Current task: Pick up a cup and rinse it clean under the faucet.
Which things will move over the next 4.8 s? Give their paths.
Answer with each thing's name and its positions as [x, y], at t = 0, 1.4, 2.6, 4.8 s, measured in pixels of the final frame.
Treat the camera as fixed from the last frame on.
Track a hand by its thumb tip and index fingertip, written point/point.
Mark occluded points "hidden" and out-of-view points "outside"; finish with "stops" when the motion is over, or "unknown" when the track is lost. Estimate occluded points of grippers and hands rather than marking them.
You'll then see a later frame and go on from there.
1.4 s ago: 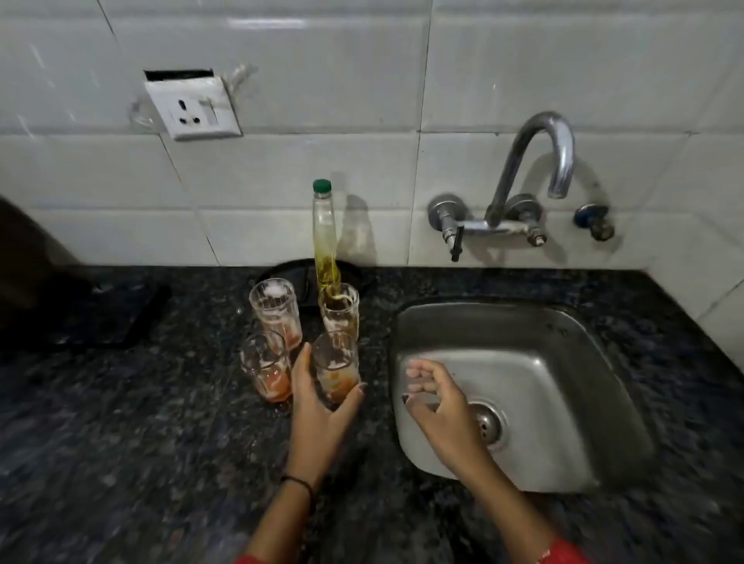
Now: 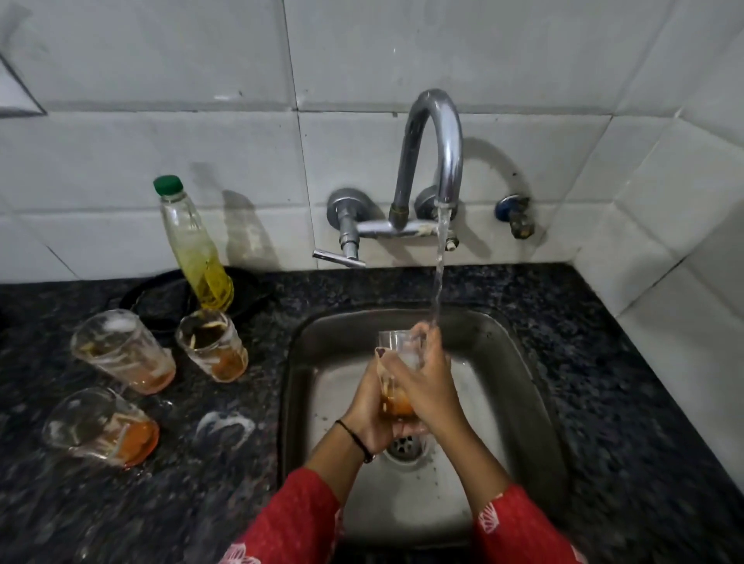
clear drinking glass: [399, 374] [404, 340] [401, 350] [405, 365]
left hand: [387, 349]/[432, 374] [394, 313]/[420, 337] [391, 331]/[413, 342] [388, 344]/[409, 357]
right hand: [382, 355]/[401, 331] [411, 372]/[405, 367] [396, 353]/[379, 350] unknown

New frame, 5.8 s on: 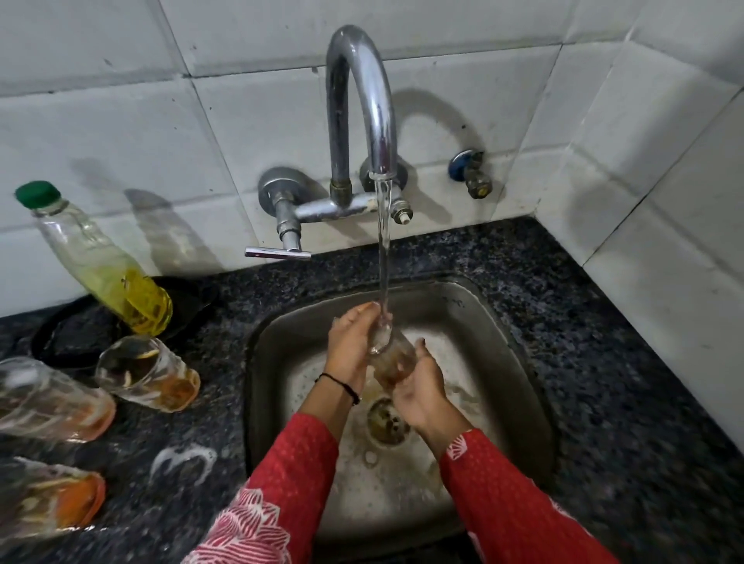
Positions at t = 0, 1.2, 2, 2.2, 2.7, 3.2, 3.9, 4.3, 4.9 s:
clear drinking glass: [392, 357] [378, 358] [383, 358] [381, 357] [376, 359] [364, 364] [378, 349] [375, 345] [379, 362]
left hand: [392, 302]/[387, 314] [391, 342]/[403, 331] [407, 355]/[393, 329] [401, 355]/[390, 328] [400, 365]/[388, 327] [379, 360]/[386, 349] [397, 376]/[383, 337] [395, 382]/[375, 344] [396, 380]/[387, 343]
right hand: [414, 338]/[385, 338] [364, 300]/[368, 324] [356, 304]/[371, 331] [361, 297]/[374, 323] [353, 308]/[372, 330] [372, 335]/[354, 330] [358, 329]/[380, 343] [353, 341]/[372, 352] [394, 334]/[373, 344]

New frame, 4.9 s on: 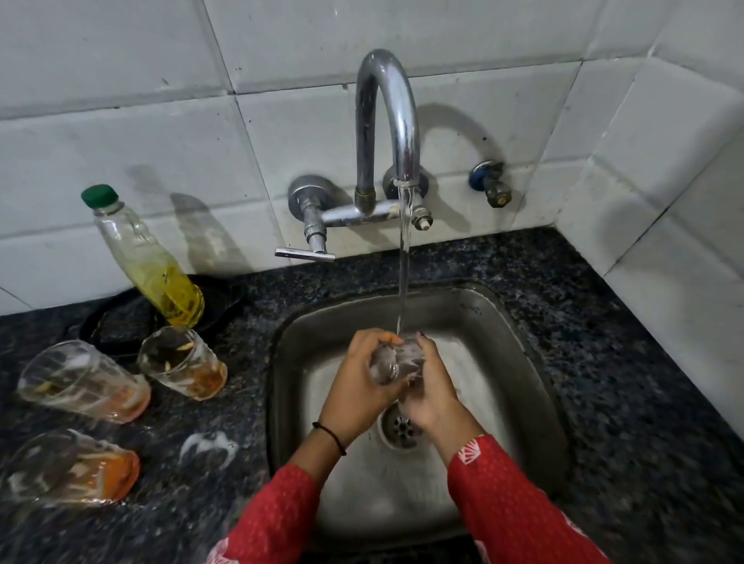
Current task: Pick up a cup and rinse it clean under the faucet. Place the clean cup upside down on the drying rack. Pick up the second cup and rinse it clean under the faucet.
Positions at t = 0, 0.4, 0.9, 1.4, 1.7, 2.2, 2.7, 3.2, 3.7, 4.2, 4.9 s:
clear drinking glass: [396, 362] [391, 341] [391, 326] [371, 446] [336, 461] [223, 455] outside outside outside stops
clear drinking glass: [73, 469] [73, 469] [73, 469] [73, 469] [73, 469] [73, 469] [73, 469] [73, 469] [73, 469] [73, 469] [321, 406]
chrome faucet lever handle: [305, 255] [305, 255] [316, 234] [315, 249] stops
left hand: [413, 379]/[405, 342] [319, 287]/[313, 277] [324, 240]/[316, 219] [370, 478]/[348, 422] [347, 501]/[310, 441] [212, 514]/[152, 426] outside outside outside outside [298, 384]/[290, 343]
right hand: [412, 335]/[390, 345] [375, 317]/[391, 307] [379, 302]/[397, 297] [391, 416]/[378, 436] [367, 442]/[358, 450] [223, 499]/[210, 416] outside outside outside [23, 482]/[24, 427] [276, 446]/[309, 371]

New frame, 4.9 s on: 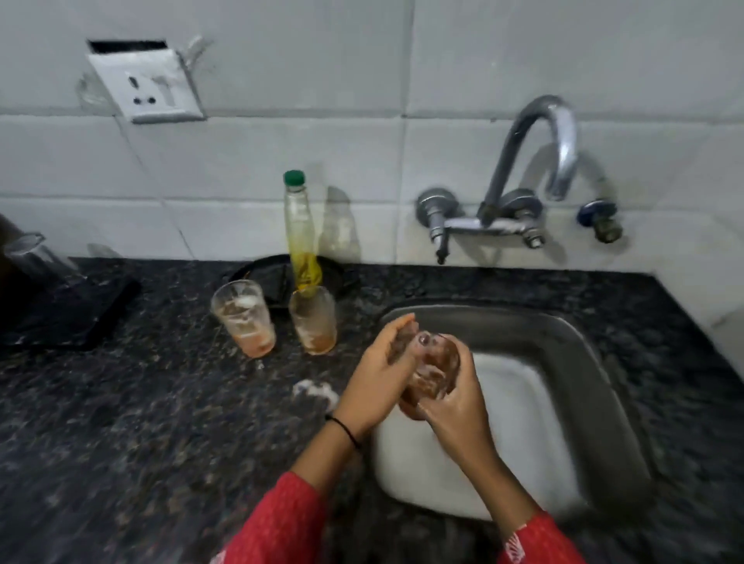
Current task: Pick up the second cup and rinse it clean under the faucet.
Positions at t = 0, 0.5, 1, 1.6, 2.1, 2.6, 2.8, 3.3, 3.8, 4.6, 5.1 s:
clear drinking glass: [427, 374] [498, 350] [468, 378] [466, 383] [466, 342] [473, 339] [479, 349] [485, 349] [483, 352] [481, 348] [475, 342]
left hand: [424, 344]/[417, 314] [432, 224]/[439, 249] [459, 355]/[488, 369] [448, 352]/[463, 365] [460, 321]/[476, 330] [460, 318]/[487, 333] [469, 316]/[488, 335] [471, 318]/[494, 334] [473, 318]/[496, 336] [466, 324]/[497, 341] [456, 325]/[483, 337]
right hand: [397, 390]/[428, 340] [481, 354]/[510, 309] [498, 342]/[497, 339] [481, 343]/[480, 359] [470, 332]/[467, 326] [458, 360]/[442, 356] [461, 347]/[451, 352] [466, 347]/[454, 343] [471, 349]/[459, 346] [474, 354]/[462, 359] [468, 352]/[459, 353]

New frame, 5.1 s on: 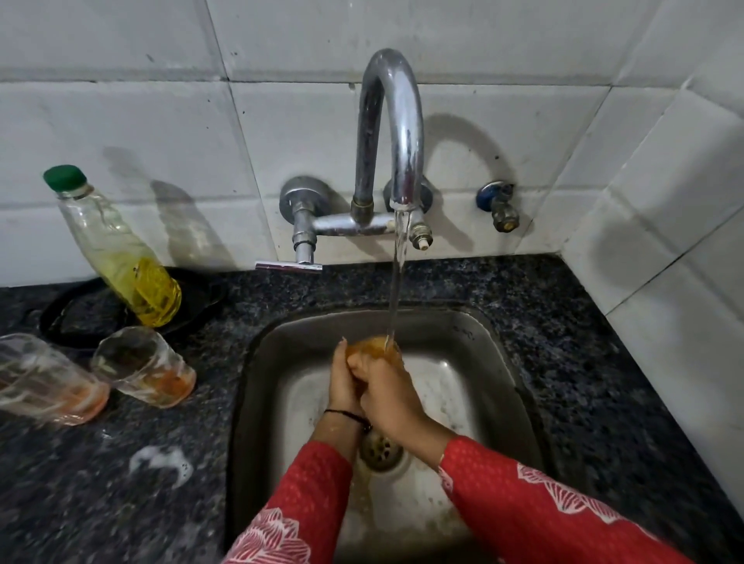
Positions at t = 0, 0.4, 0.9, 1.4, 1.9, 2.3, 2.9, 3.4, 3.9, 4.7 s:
clear drinking glass: [375, 355] [378, 351] [377, 357] [389, 363] [377, 371] [375, 382] [385, 375] [376, 367] [384, 352] [383, 367]
left hand: [350, 340]/[380, 352] [354, 329]/[391, 344] [351, 341]/[390, 350] [373, 329]/[389, 332] [393, 389]/[394, 381] [401, 378]/[402, 376] [410, 368]/[412, 362] [389, 349]/[411, 360] [410, 376]/[387, 339] [402, 401]/[373, 329]
right hand: [360, 376]/[350, 378] [381, 360]/[368, 363] [368, 369]/[364, 375] [421, 344]/[398, 343] [373, 332]/[372, 344] [362, 328]/[372, 350] [370, 321]/[378, 341] [373, 308]/[376, 331] [370, 331]/[373, 349] [367, 332]/[371, 362]

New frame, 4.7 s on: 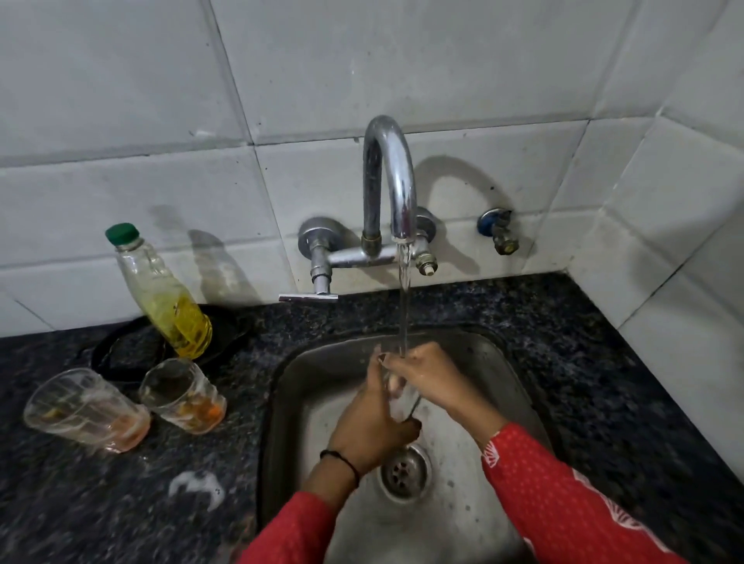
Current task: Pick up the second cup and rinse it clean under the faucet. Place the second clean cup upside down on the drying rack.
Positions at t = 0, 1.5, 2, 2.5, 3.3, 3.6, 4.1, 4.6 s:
clear drinking glass: [399, 387] [388, 379] [387, 367] [386, 417] [219, 531] outside outside outside
left hand: [418, 419]/[387, 352] [354, 368]/[363, 362] [332, 292]/[312, 288] [349, 384]/[354, 380] [252, 540]/[200, 473] outside outside outside
right hand: [381, 355]/[386, 382] [383, 359]/[395, 338] [376, 351]/[389, 312] [400, 374]/[397, 368] [282, 516]/[255, 451] outside outside outside

